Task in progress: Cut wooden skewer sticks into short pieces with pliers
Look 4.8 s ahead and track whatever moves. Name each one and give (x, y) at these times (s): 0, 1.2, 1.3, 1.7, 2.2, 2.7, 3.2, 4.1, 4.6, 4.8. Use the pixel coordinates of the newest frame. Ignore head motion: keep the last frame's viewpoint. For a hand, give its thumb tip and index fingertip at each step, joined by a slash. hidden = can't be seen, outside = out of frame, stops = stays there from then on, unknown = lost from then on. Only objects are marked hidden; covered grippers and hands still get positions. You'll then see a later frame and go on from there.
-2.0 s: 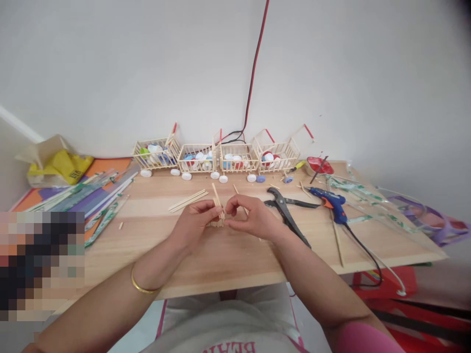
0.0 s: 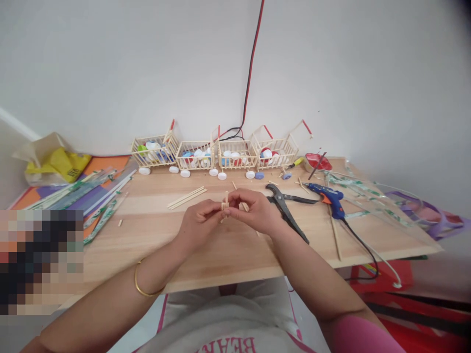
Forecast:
black cutting pliers: (283, 204) (283, 204) (283, 204) (283, 204) (283, 204) (283, 204) (283, 204) (282, 211) (269, 216) (268, 217)
small bunch of wooden skewer sticks: (225, 205) (229, 210) (224, 204) (218, 201) (218, 199) (223, 202) (253, 211) (242, 196) (247, 203) (248, 205)
left hand: (228, 212)/(231, 213) (236, 217)/(237, 216) (231, 212)/(233, 213) (226, 207)/(228, 209) (226, 207)/(229, 208) (230, 211)/(228, 215) (261, 223)/(258, 223) (249, 206)/(253, 205) (242, 209)/(254, 202) (240, 212)/(254, 203)
right hand: (226, 211)/(227, 207) (226, 213)/(230, 211) (226, 220)/(227, 204) (226, 219)/(224, 205) (225, 217)/(224, 210) (229, 229)/(228, 215) (294, 227)/(301, 193) (287, 233)/(283, 213) (275, 238)/(275, 211) (273, 238)/(273, 212)

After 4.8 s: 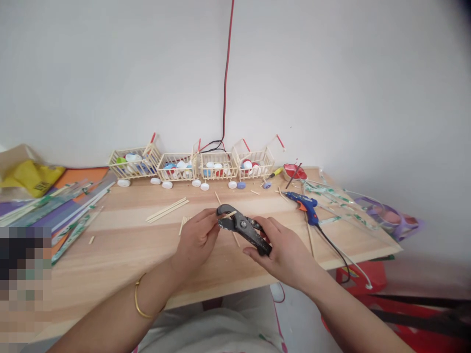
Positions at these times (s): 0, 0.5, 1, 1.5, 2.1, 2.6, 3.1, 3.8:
black cutting pliers: (244, 227) (244, 228) (246, 233) (247, 235) (243, 234) (243, 233) (258, 211) (264, 215)
small bunch of wooden skewer sticks: (224, 217) (227, 219) (229, 224) (229, 226) (227, 227) (225, 227) (221, 220) (211, 207)
left hand: (217, 223)/(231, 215) (220, 225)/(231, 223) (230, 230)/(233, 238) (231, 233)/(232, 244) (227, 233)/(227, 247) (226, 234)/(224, 246) (228, 222)/(229, 229) (218, 208)/(219, 208)
right hand: (249, 248)/(250, 222) (248, 246)/(250, 230) (251, 249)/(261, 248) (251, 250)/(260, 248) (248, 248)/(256, 250) (247, 246)/(256, 248) (258, 225)/(272, 223) (227, 221)/(223, 191)

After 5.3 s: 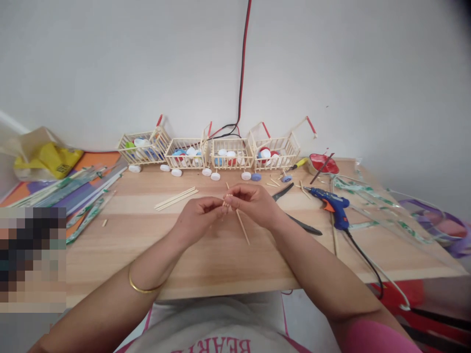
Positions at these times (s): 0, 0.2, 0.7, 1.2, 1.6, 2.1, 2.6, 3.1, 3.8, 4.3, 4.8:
small bunch of wooden skewer sticks: (225, 204) (222, 218) (215, 220) stops
left hand: (227, 207)/(228, 205) (204, 184)/(205, 180) (205, 186)/(207, 185) (207, 193)/(209, 188) (197, 233)/(204, 204) (196, 228)/(201, 212) (194, 228)/(200, 210) (194, 230)/(200, 209) (192, 228)/(198, 210) (192, 221)/(194, 204) (192, 219)/(193, 205)
right hand: (227, 200)/(227, 202) (220, 209)/(223, 213) (215, 213)/(217, 218) (218, 238)/(223, 218) (211, 234)/(214, 213) (210, 231)/(211, 212) (216, 232)/(218, 216) (214, 233)/(213, 213) (213, 231)/(214, 211) (266, 183)/(267, 185) (270, 183)/(271, 182)

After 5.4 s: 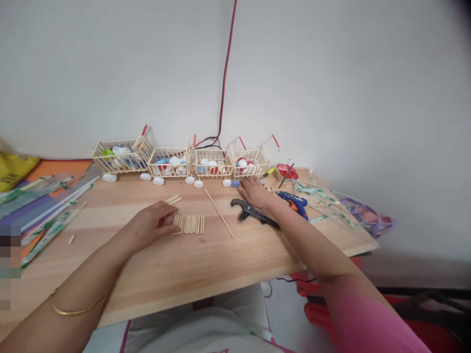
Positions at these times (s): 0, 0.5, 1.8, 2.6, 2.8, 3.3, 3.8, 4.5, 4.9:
short wooden stick: hidden (253, 185) (241, 206) (204, 210) (205, 213) (206, 215) (203, 220) (205, 226) (206, 222)
left hand: (178, 226)/(179, 213) (177, 227)/(180, 215) (180, 215)/(181, 212) (203, 216)/(205, 225) (204, 218)/(205, 229) (209, 219)/(206, 230) (205, 218)/(203, 228) (208, 226)/(204, 235) (208, 227)/(205, 235)
right hand: (239, 188)/(239, 185) (252, 186)/(254, 190) (243, 212)/(242, 206) (206, 213)/(204, 216) (207, 215)/(205, 218) (212, 217)/(213, 222) (210, 219)/(206, 217) (211, 222)/(213, 227) (214, 218)/(210, 220)

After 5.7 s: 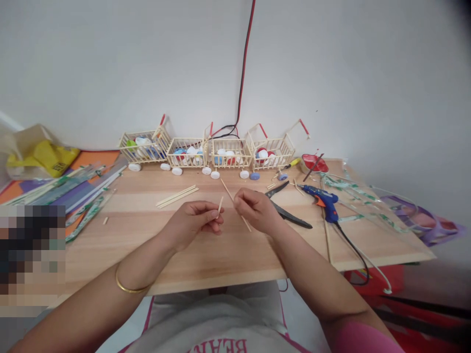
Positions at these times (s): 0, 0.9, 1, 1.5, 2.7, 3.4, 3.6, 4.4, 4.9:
short wooden stick: (220, 206) (209, 196) (209, 196) (221, 204) (220, 208) (222, 209) (223, 207) (220, 208) (221, 212)
left hand: (221, 213)/(222, 212) (212, 203)/(212, 202) (212, 204)/(212, 201) (221, 212)/(225, 210) (219, 215)/(226, 215) (224, 217)/(229, 216) (223, 216)/(228, 214) (220, 214)/(225, 203) (224, 216)/(229, 207)
right hand: (235, 202)/(239, 211) (237, 308)/(242, 287) (226, 270)/(229, 265) (223, 206)/(221, 205) (225, 209)/(224, 210) (228, 208)/(230, 213) (229, 207)/(230, 212) (228, 206)/(223, 203) (227, 207)/(229, 213)

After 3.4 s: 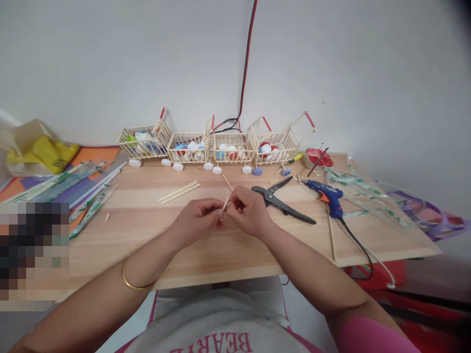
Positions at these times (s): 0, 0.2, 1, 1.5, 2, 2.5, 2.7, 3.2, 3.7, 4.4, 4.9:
short wooden stick: (225, 205) (226, 203) (223, 203) (224, 208) (220, 198) (211, 195) (217, 200) (219, 204) (222, 210) (221, 209) (218, 205)
left hand: (227, 213)/(232, 212) (226, 212)/(231, 210) (223, 210)/(228, 198) (227, 212)/(232, 203) (221, 208)/(224, 201) (216, 199)/(216, 198) (220, 206)/(219, 204) (221, 210)/(222, 213) (223, 215)/(228, 219) (221, 213)/(227, 215) (218, 210)/(224, 213)
right hand: (231, 204)/(233, 209) (232, 203)/(233, 208) (231, 202)/(226, 199) (230, 203)/(232, 209) (247, 198)/(245, 201) (223, 225)/(228, 228) (224, 209)/(222, 211) (222, 214)/(221, 216) (223, 220)/(228, 219) (219, 218)/(225, 215) (219, 215)/(221, 213)

